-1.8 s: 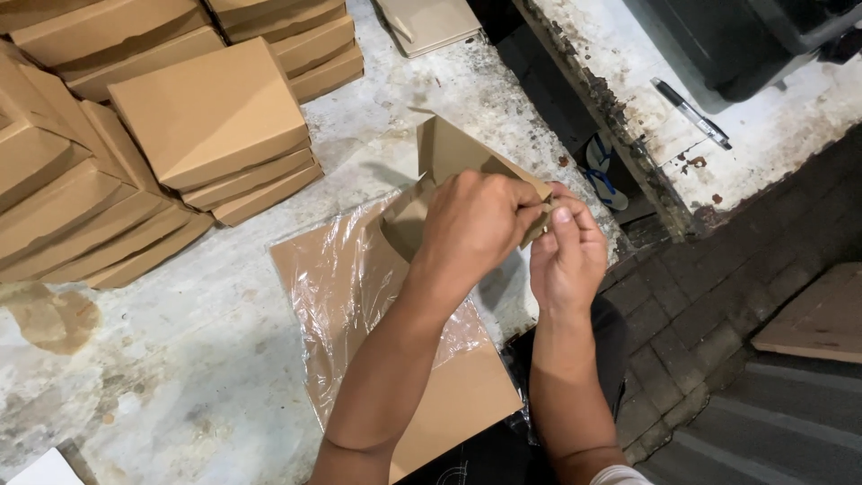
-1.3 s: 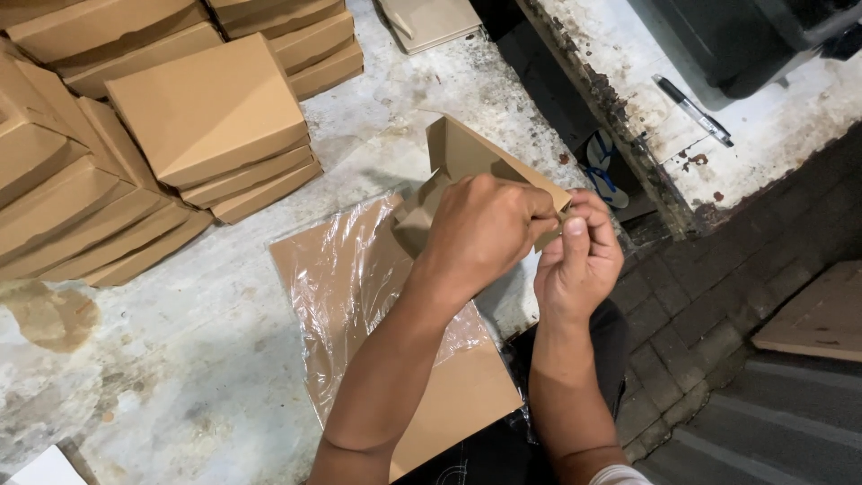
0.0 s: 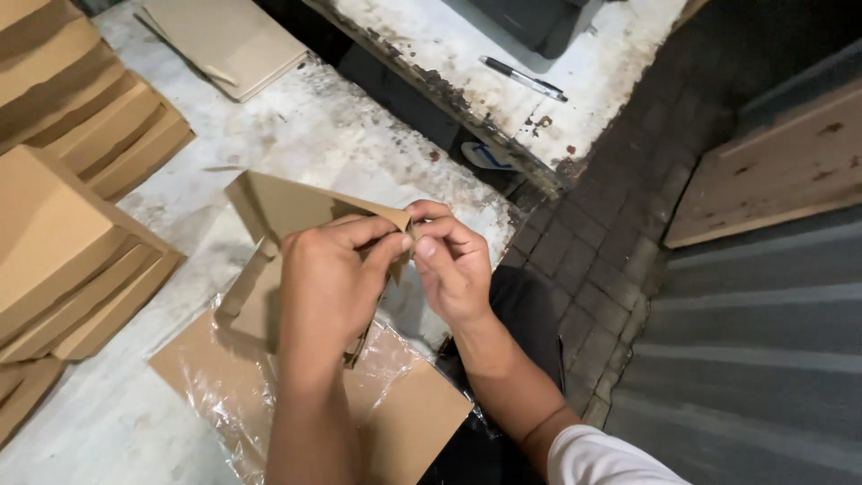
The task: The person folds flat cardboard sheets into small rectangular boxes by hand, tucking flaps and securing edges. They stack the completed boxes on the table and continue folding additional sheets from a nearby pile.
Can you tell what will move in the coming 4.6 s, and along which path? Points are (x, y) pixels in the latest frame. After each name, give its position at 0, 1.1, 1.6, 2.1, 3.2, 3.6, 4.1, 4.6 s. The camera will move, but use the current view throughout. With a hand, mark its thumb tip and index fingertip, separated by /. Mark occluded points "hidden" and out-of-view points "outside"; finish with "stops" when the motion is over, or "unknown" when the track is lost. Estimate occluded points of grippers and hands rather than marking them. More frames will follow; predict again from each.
brown cardboard box with hinged lid: (299, 249) (306, 252) (293, 265) (314, 265) (317, 276) (335, 303) (370, 288) (352, 234)
left hand: (409, 244)/(408, 240) (409, 245)/(409, 234) (387, 240)/(400, 243) (382, 250)/(394, 259) (393, 250)/(387, 256) (350, 240)/(340, 237) (291, 238)/(290, 214) (371, 272)/(376, 280)
right hand: (423, 240)/(416, 239) (420, 235)/(417, 233) (423, 235)/(425, 236) (411, 248)/(418, 213) (401, 246)/(407, 218) (416, 239)/(413, 212) (455, 200)/(453, 184) (450, 246)/(435, 230)

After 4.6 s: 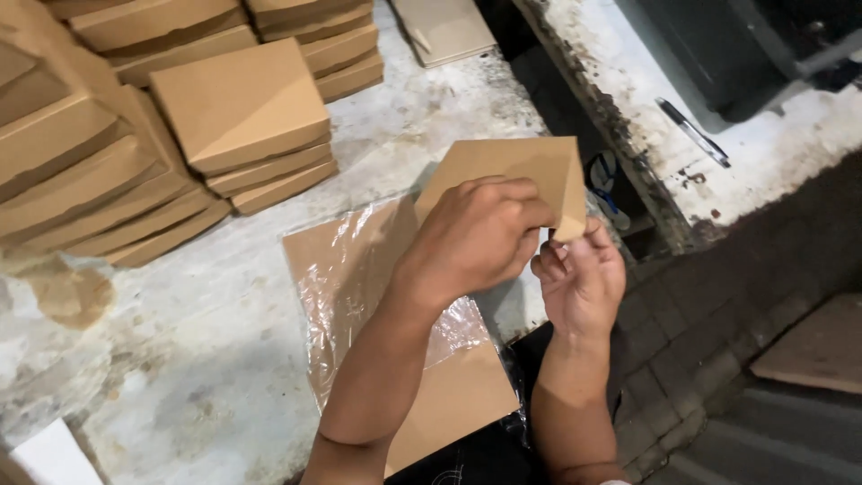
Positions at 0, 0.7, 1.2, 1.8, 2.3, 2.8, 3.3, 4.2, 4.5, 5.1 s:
brown cardboard box with hinged lid: (512, 195) (585, 249) (565, 242) (530, 226) (531, 229) (582, 156) (598, 174) (572, 214) (603, 213) (621, 211)
left hand: (531, 226)/(532, 234) (569, 234)/(582, 237) (554, 246)/(558, 250) (534, 251)/(557, 232) (532, 256)/(550, 243) (475, 142)/(479, 135) (486, 137)/(493, 109) (550, 196)/(555, 152) (520, 227)/(598, 178) (540, 233)/(583, 172)
right hand: (585, 242)/(571, 226) (596, 251)/(600, 239) (573, 241)/(577, 223) (562, 242)/(556, 225) (522, 241)/(542, 234) (626, 242)/(647, 162) (617, 250)/(666, 180) (556, 264)/(636, 213) (593, 242)/(679, 204) (629, 242)/(710, 206)

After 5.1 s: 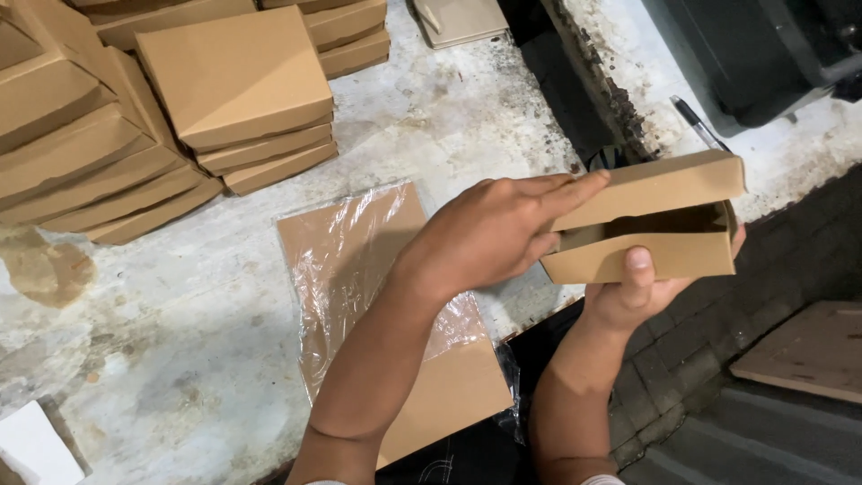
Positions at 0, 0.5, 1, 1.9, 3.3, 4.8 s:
brown cardboard box with hinged lid: (640, 218) (651, 215) (648, 178) (622, 172) (605, 170) (567, 176)
left hand: (552, 235)/(603, 175) (544, 239)/(624, 204) (569, 246)/(605, 170) (597, 255)/(602, 178) (555, 144)/(562, 104) (559, 148)/(537, 164)
right hand: (644, 251)/(733, 218) (678, 253)/(740, 217) (564, 273)/(658, 236) (576, 272)/(662, 204) (620, 239)/(660, 193) (609, 227)/(600, 168)

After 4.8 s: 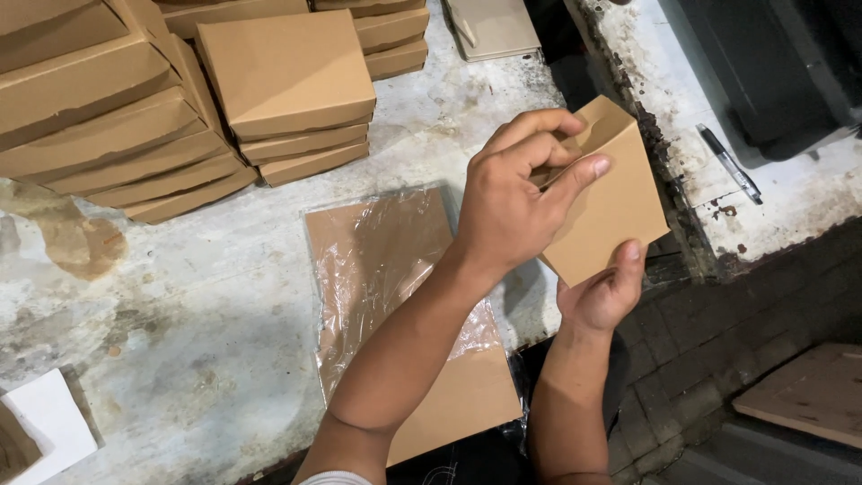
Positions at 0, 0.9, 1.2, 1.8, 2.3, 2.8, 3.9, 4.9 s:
brown cardboard box with hinged lid: (599, 191) (624, 178) (593, 166) (366, 122) (277, 46) (304, 74) stops
plastic-wrapped pile of cardboard sheets: (409, 321) (409, 321) (409, 321) (409, 321) (409, 321) (417, 324) (489, 213) (508, 173)
left hand: (600, 161)/(575, 176) (619, 183)/(583, 116) (625, 260)/(652, 244) (403, 163)/(430, 131) (331, 108)/(330, 27) (390, 388)/(371, 321) (415, 303)/(405, 257) (420, 250)/(423, 236)
right hand: (636, 244)/(628, 186) (634, 245)/(644, 183) (632, 237)/(627, 191) (524, 284)/(504, 240) (576, 276)/(564, 245) (518, 274)/(514, 259) (544, 284)/(559, 258) (537, 288)/(546, 260)

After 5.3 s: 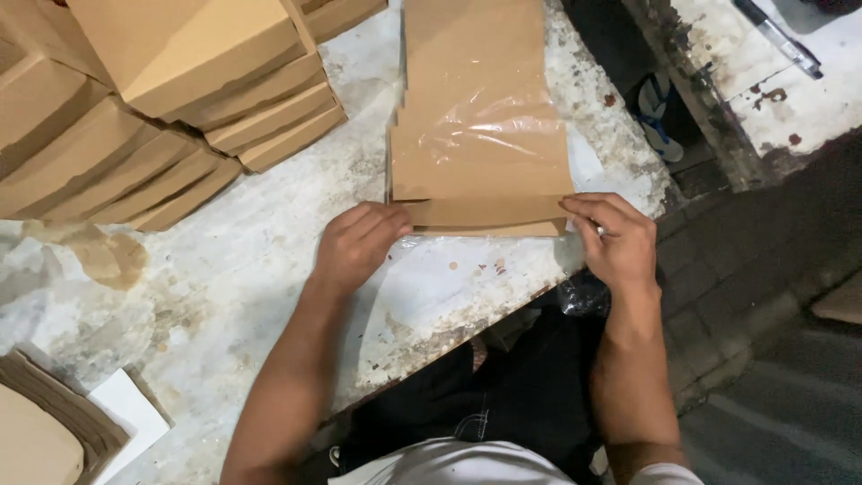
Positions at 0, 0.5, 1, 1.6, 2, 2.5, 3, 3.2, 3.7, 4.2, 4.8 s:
flat die-cut cardboard sheet: (478, 124) (472, 175) (450, 256) (501, 165) (490, 149) (486, 116) (493, 104) (497, 100) (483, 104) (450, 118) (456, 113)
left hand: (406, 219)/(413, 212) (399, 269)/(394, 262) (381, 368)/(410, 336) (487, 271)/(464, 260) (531, 293)/(522, 273) (497, 250)/(485, 257) (479, 234)/(476, 243) (475, 230)/(471, 236) (490, 233)/(487, 222) (496, 240)/(492, 218) (493, 233)/(490, 203)
right hand: (565, 211)/(557, 202) (550, 270)/(549, 268) (660, 266)/(638, 267) (558, 206)/(559, 193) (551, 198)/(547, 191) (540, 210)/(545, 191) (536, 216)/(545, 185) (534, 217)/(546, 186) (512, 232)/(526, 204) (507, 235)/(521, 207) (507, 235)/(516, 229)

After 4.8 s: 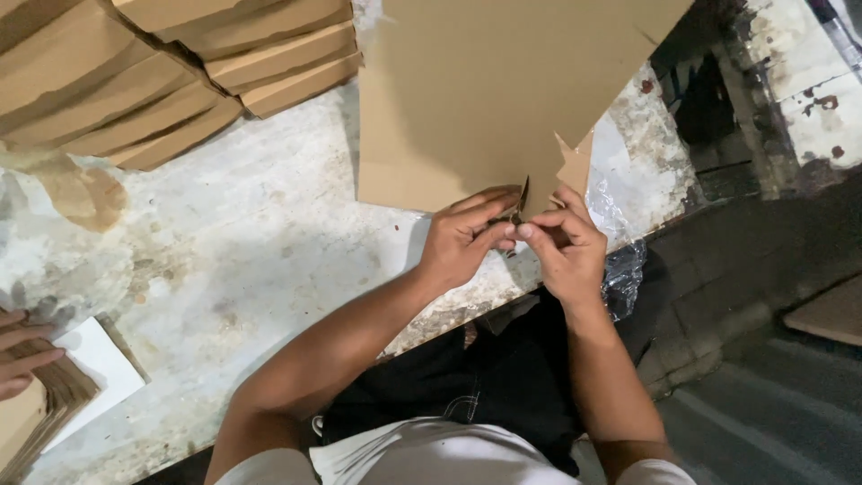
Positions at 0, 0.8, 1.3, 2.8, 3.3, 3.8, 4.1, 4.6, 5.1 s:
flat die-cut cardboard sheet: (492, 88) (476, 99) (505, 92) (571, 106) (563, 96) (534, 102) (507, 99) (489, 103) (483, 100)
left hand: (514, 223)/(515, 192) (517, 228)/(521, 198) (508, 227)/(516, 204) (482, 197)/(477, 193) (477, 212)/(463, 175) (488, 223)/(486, 219) (480, 219)/(483, 214) (482, 196)/(478, 182) (480, 206)/(488, 195)
right hand: (526, 226)/(535, 222) (517, 226)/(522, 226) (578, 192)/(591, 205) (597, 191)/(593, 196) (594, 193)/(598, 172) (588, 203)/(621, 164) (552, 208)/(552, 203) (541, 178)/(541, 170) (544, 200)/(583, 157)

